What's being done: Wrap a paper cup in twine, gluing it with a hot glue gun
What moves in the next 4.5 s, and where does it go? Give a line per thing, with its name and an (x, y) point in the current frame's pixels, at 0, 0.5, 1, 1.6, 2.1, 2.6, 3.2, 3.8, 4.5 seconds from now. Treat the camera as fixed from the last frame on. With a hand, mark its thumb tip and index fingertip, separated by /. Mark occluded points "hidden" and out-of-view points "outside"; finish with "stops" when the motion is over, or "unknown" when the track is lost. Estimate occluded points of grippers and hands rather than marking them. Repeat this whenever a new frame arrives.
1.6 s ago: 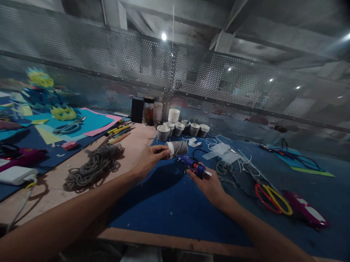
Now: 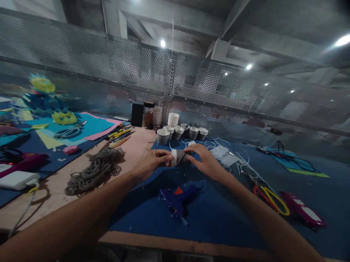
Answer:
twine-wrapped paper cup: (179, 157) (180, 159) (181, 163) (182, 165) (186, 168) (187, 168) (189, 169) (190, 170) (187, 162)
left hand: (174, 157)/(173, 159) (175, 160)/(175, 162) (176, 163)/(176, 166) (178, 164)/(177, 166) (178, 166)/(177, 168) (178, 165)/(178, 167) (179, 168)/(179, 170) (179, 170)/(180, 171) (176, 163)/(176, 165)
right hand: (189, 156)/(184, 151) (187, 156)/(185, 157) (186, 159)/(186, 160) (181, 160)/(183, 159) (183, 157)/(186, 158) (188, 160)/(189, 159) (187, 156)/(188, 156) (189, 153)/(190, 154) (191, 150)/(191, 150)

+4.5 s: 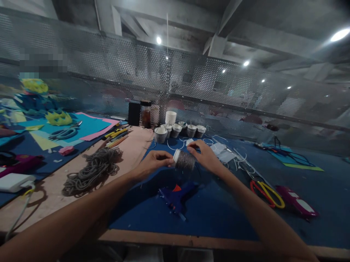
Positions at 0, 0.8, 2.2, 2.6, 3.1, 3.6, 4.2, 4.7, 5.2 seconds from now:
twine-wrapped paper cup: (185, 160) (177, 155) (178, 149) stops
blue hot glue gun: (176, 198) (176, 198) (195, 162) (195, 161) (194, 163) (193, 164) stops
left hand: (174, 161)/(173, 163) (168, 151)/(169, 151) (172, 155)/(172, 156) (173, 156)/(173, 157) (172, 155)/(173, 156) (171, 154)/(172, 154) stops
right hand: (189, 148)/(188, 148) (178, 163)/(181, 149) (188, 168)/(191, 168) (188, 167)/(193, 167) (188, 167)/(193, 168) (187, 168)/(192, 170) stops

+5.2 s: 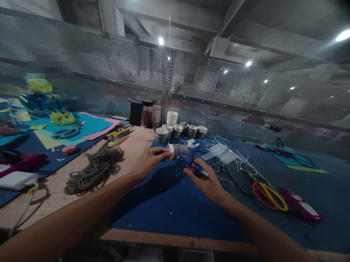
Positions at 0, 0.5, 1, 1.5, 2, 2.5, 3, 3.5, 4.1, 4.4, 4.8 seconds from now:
twine-wrapped paper cup: (178, 151) (179, 152) (178, 151) (175, 147) (179, 153) (184, 163) (185, 167) stops
blue hot glue gun: (192, 166) (195, 162) (199, 163) (175, 196) stops
left hand: (172, 153)/(173, 154) (174, 158)/(175, 158) (172, 154)/(172, 154) (168, 149)/(168, 149) (172, 156)/(173, 157) (175, 161)/(175, 163) (177, 164)/(176, 166) (177, 166)/(177, 167) (176, 166)/(177, 167) (177, 168)/(178, 170) (178, 169)/(178, 169)
right hand: (188, 170)/(194, 173) (189, 167)/(195, 169) (191, 169)/(191, 170) (187, 200)/(176, 189) (188, 152)/(181, 142) (187, 155)/(186, 156) (188, 153)/(184, 151) (185, 154)/(184, 152) (190, 157)/(188, 156) (189, 155)/(188, 156) (187, 155)/(187, 157)

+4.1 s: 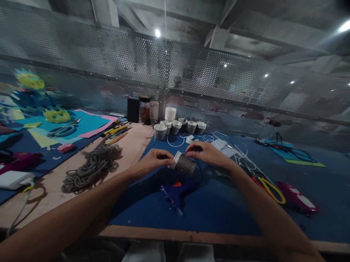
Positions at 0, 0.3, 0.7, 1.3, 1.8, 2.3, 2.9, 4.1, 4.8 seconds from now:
twine-wrapped paper cup: (184, 164) (186, 166) (186, 165) (183, 157) (179, 155) (178, 148) (175, 143) (178, 147) (178, 148)
blue hot glue gun: (176, 193) (176, 193) (176, 193) (176, 193) (176, 193) (176, 193) (174, 190) (195, 156) (194, 155)
left hand: (175, 162)/(175, 163) (176, 165)/(176, 166) (176, 166)/(176, 166) (173, 158)/(173, 159) (171, 153)/(171, 154) (169, 150)/(170, 150) (168, 148)/(168, 148) (174, 155)/(173, 155) (174, 156)/(173, 156)
right hand: (188, 154)/(186, 152) (187, 151)/(186, 152) (185, 152)/(186, 153) (186, 153)/(184, 149) (178, 165)/(179, 147) (196, 140)/(194, 139) (186, 192)/(177, 184) (188, 161)/(194, 163) (189, 161)/(192, 160)

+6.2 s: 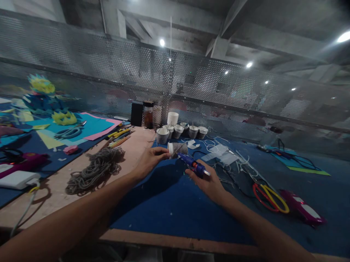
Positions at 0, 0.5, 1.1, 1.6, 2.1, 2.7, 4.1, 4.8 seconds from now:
twine-wrapped paper cup: (178, 150) (175, 148) (180, 153) (181, 155) (181, 158) (185, 163) (188, 168) (189, 167)
blue hot glue gun: (194, 165) (176, 194) (179, 194) stops
left hand: (172, 154)/(172, 154) (171, 152)/(169, 151) (173, 157)/(173, 157) (174, 160)/(174, 159) (174, 161)/(175, 160) (177, 164)/(176, 164) (178, 169)/(179, 168) (178, 169)/(179, 168)
right hand: (189, 171)/(192, 173) (189, 196)/(177, 184) (189, 151)/(186, 148) (188, 155)/(185, 152) (188, 160)/(187, 158) (189, 157)/(185, 156) (186, 154)/(186, 155) (190, 155)/(190, 156)

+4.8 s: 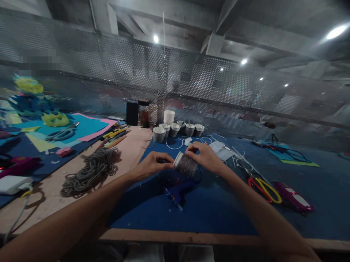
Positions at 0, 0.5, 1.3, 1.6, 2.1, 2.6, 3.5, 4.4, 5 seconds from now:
twine-wrapped paper cup: (186, 164) (186, 164) (183, 162) (182, 157) (178, 152) (179, 152) (178, 151) (177, 149) (182, 156)
left hand: (175, 166)/(176, 166) (175, 168)/(176, 168) (173, 161)/(174, 160) (172, 159)/(173, 158) (169, 152)/(169, 152) (169, 153)/(170, 154) (169, 153)/(171, 154) (169, 152)/(170, 152) (172, 157)/(173, 159)
right hand: (186, 152)/(187, 153) (185, 152)/(185, 153) (184, 160)/(184, 149) (179, 164)/(181, 148) (188, 150)/(189, 139) (180, 161)/(182, 140) (182, 162)/(178, 146) (189, 153)/(189, 151) (186, 137)/(186, 139)

